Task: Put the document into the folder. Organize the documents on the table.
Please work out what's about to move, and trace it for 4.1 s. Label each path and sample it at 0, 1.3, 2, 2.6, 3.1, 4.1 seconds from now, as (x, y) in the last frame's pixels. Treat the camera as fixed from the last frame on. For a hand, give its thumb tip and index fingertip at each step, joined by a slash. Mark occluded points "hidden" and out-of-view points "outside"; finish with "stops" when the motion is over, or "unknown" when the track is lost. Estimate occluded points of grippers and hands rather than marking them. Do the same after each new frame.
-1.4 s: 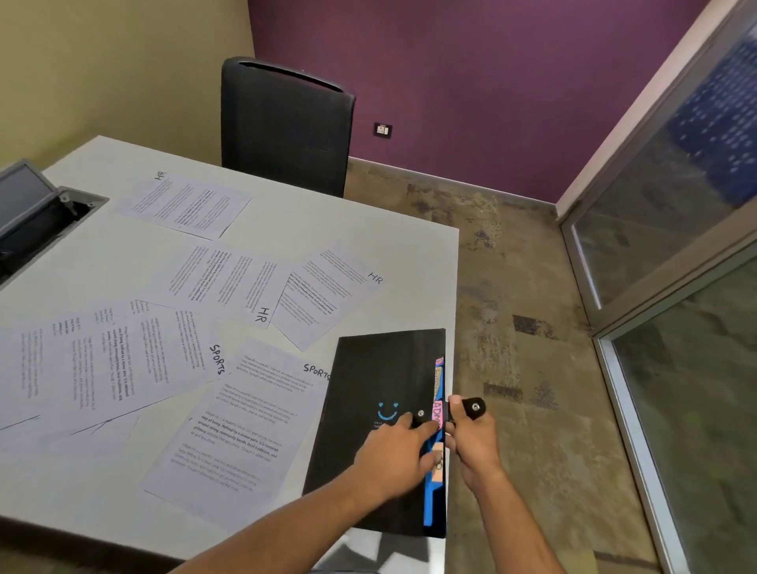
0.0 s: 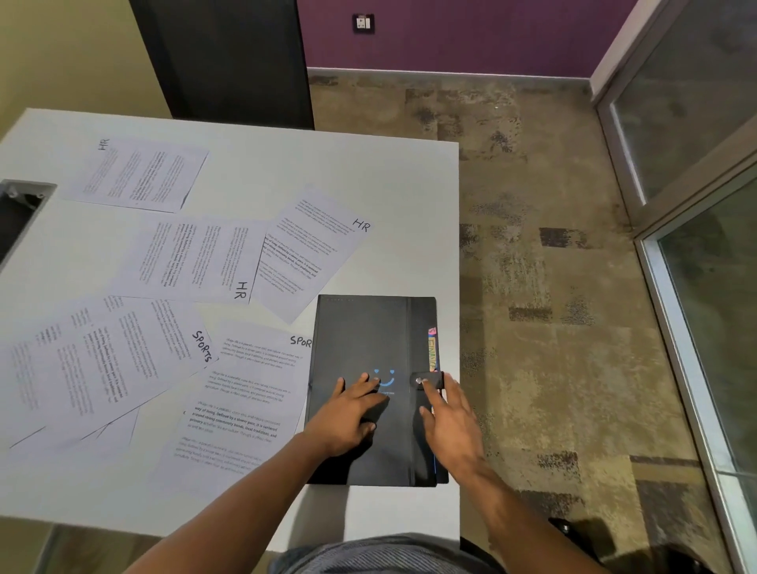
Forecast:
printed document marked SPORTS: (237, 408) (244, 405) (219, 422) (236, 418) (195, 414) (219, 421)
left hand: (373, 420)/(385, 388) (192, 455)/(168, 435) (154, 475)/(139, 460) (114, 460)/(115, 458) (62, 388)/(48, 377) (51, 373)/(42, 369)
right hand: (425, 404)/(425, 376) (259, 478)/(271, 439) (255, 450)/(270, 430) (257, 427)/(263, 406) (205, 424)/(226, 404) (227, 435)/(245, 421)

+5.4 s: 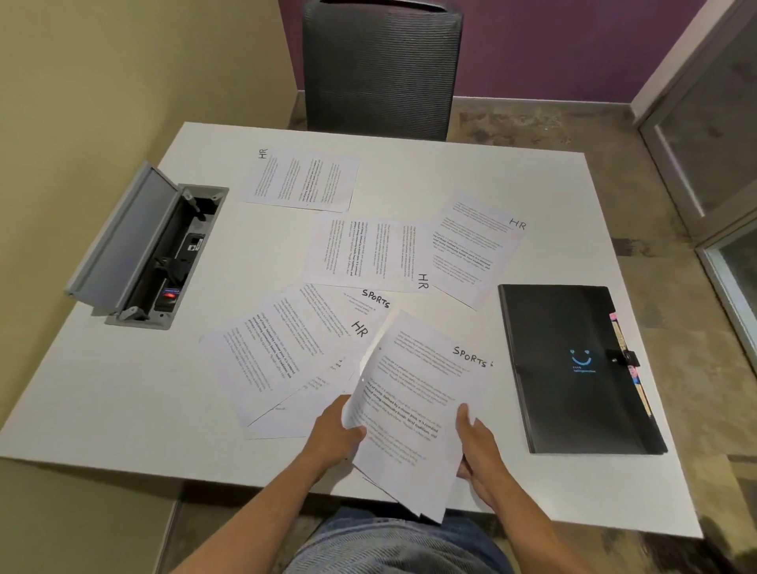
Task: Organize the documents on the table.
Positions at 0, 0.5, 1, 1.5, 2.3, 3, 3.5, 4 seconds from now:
printed document marked SPORTS: (416, 405) (429, 405) (439, 399) (443, 391) (440, 380) (437, 385) (434, 390) (427, 394)
printed document marked SPORTS: (331, 365) (331, 365) (331, 365) (331, 365) (331, 365) (320, 345) (324, 344) (337, 345)
printed document marked HR: (282, 349) (283, 347) (286, 345) (277, 339) (233, 325) stops
left hand: (367, 426)/(363, 403) (269, 376)/(248, 375) (266, 382)/(219, 374) (248, 369)/(236, 359) (237, 367)/(229, 371) (331, 419)/(312, 376) (319, 416)/(313, 396) (332, 398)/(340, 375)
right hand: (457, 405)/(445, 413) (457, 430)/(464, 413) (463, 425)/(471, 408) (469, 414)/(477, 400) (462, 403)/(469, 387) (461, 408)/(468, 392) (460, 417)/(468, 401) (451, 417)/(459, 401)

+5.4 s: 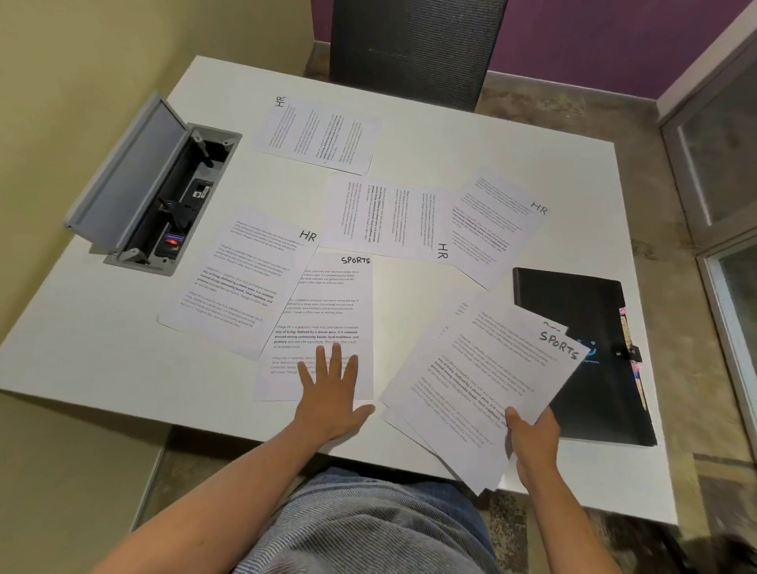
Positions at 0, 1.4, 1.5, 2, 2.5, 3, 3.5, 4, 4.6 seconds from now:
printed document marked SPORTS: (319, 324) (407, 370) (407, 366) (418, 354) (437, 298) (435, 302) (428, 306) (427, 316) (412, 331)
left hand: (372, 401)/(350, 353) (420, 464)/(425, 420) (421, 451)/(424, 410) (374, 336)/(361, 313) (387, 282)/(373, 251) (391, 296)/(384, 263) (379, 291)/(368, 314) (389, 272)/(355, 297) (363, 279)/(342, 302)
right hand: (509, 410)/(523, 395) (443, 389)/(448, 377) (445, 391)/(453, 372) (461, 365)/(458, 350) (479, 319)/(484, 301) (465, 315)/(475, 300) (468, 325)/(476, 310) (469, 336)/(471, 322) (452, 351)/(454, 332)

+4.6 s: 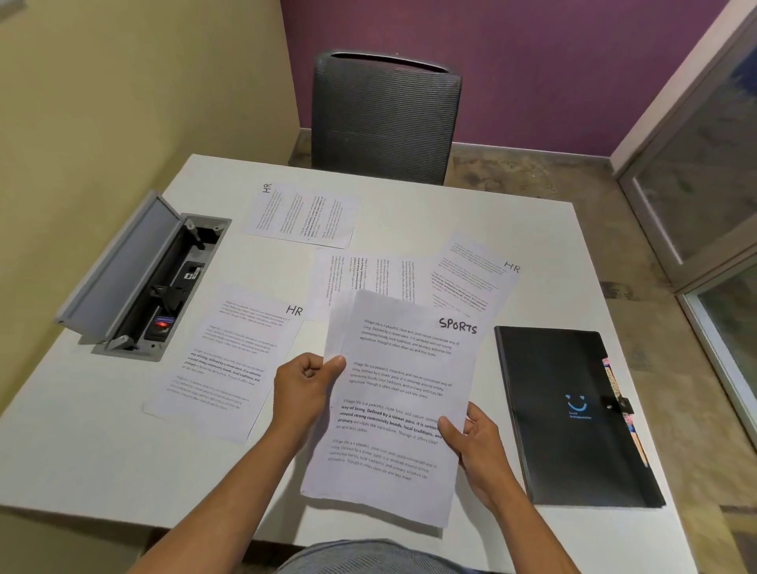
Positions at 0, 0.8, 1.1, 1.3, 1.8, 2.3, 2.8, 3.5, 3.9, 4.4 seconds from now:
printed document marked SPORTS: (396, 406) (408, 412) (412, 425) (419, 424) (431, 423) (447, 434) (461, 427) (456, 432) (460, 373) (459, 398)
left hand: (344, 357)/(325, 382) (321, 361)/(328, 348) (327, 372)/(347, 362) (337, 370)/(337, 393) (340, 361)/(333, 377) (353, 352)/(364, 367) (357, 347)/(358, 370) (419, 367)/(362, 310) (410, 348)/(397, 324) (414, 405)/(404, 386)
right hand: (438, 423)/(439, 402) (450, 416)/(453, 406) (457, 429)/(454, 409) (462, 427)/(459, 410) (473, 425)/(476, 415) (495, 429)/(486, 412) (508, 431)/(505, 411) (500, 426)/(498, 402) (507, 398)/(514, 377) (479, 412)/(490, 392)

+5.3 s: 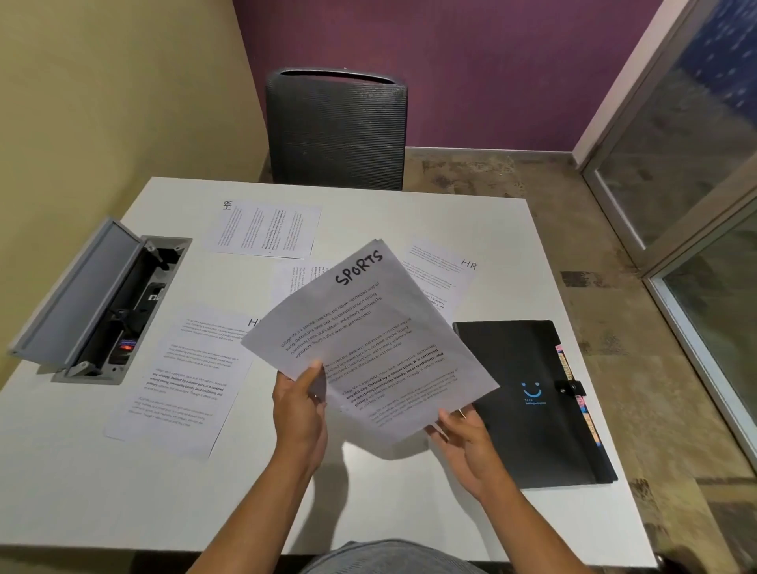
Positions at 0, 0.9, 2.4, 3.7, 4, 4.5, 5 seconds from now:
printed document marked SPORTS: (373, 346) (386, 369) (396, 391) (374, 383) (376, 391) (402, 419) (520, 446)
left hand: (319, 365)/(308, 339) (306, 403)/(303, 383) (279, 375)/(266, 367) (334, 381)/(327, 356) (332, 384)/(329, 366) (357, 376)/(355, 371) (437, 404)/(438, 402)
right hand: (432, 412)/(439, 387) (453, 385)/(458, 365) (468, 388)/(469, 381) (415, 392)/(418, 370) (416, 398)/(417, 382) (451, 421)/(452, 406) (564, 443)/(561, 429)

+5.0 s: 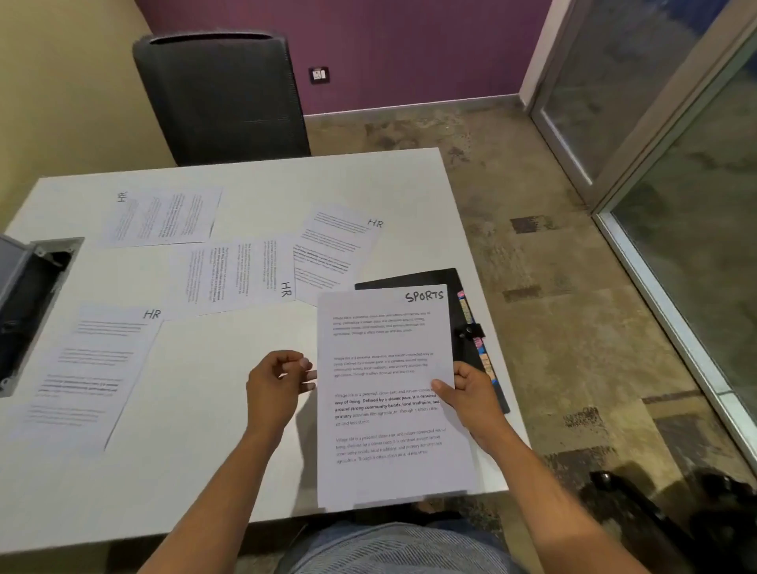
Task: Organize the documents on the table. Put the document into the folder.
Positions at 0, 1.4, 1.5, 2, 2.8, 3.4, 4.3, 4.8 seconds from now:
black folder with blue smiley: (429, 347) (429, 347) (429, 347) (421, 343) (422, 342) (423, 345) (413, 338) (415, 334)
printed document marked SPORTS: (392, 394) (540, 398) (549, 401) (556, 410) (555, 410) (562, 402) (502, 324) (473, 322)
left hand: (301, 366)/(302, 364) (464, 374)/(437, 346) (483, 368)/(447, 336) (487, 368)/(447, 332) (481, 349)/(445, 327) (468, 341)/(454, 348) (453, 320)/(448, 337) (456, 318)/(452, 333)
right hand: (433, 385)/(432, 371) (584, 414)/(584, 406) (594, 419)/(594, 410) (601, 428)/(601, 426) (599, 431)/(600, 427) (608, 423)/(609, 415) (540, 319)/(542, 312) (499, 309)/(498, 299)

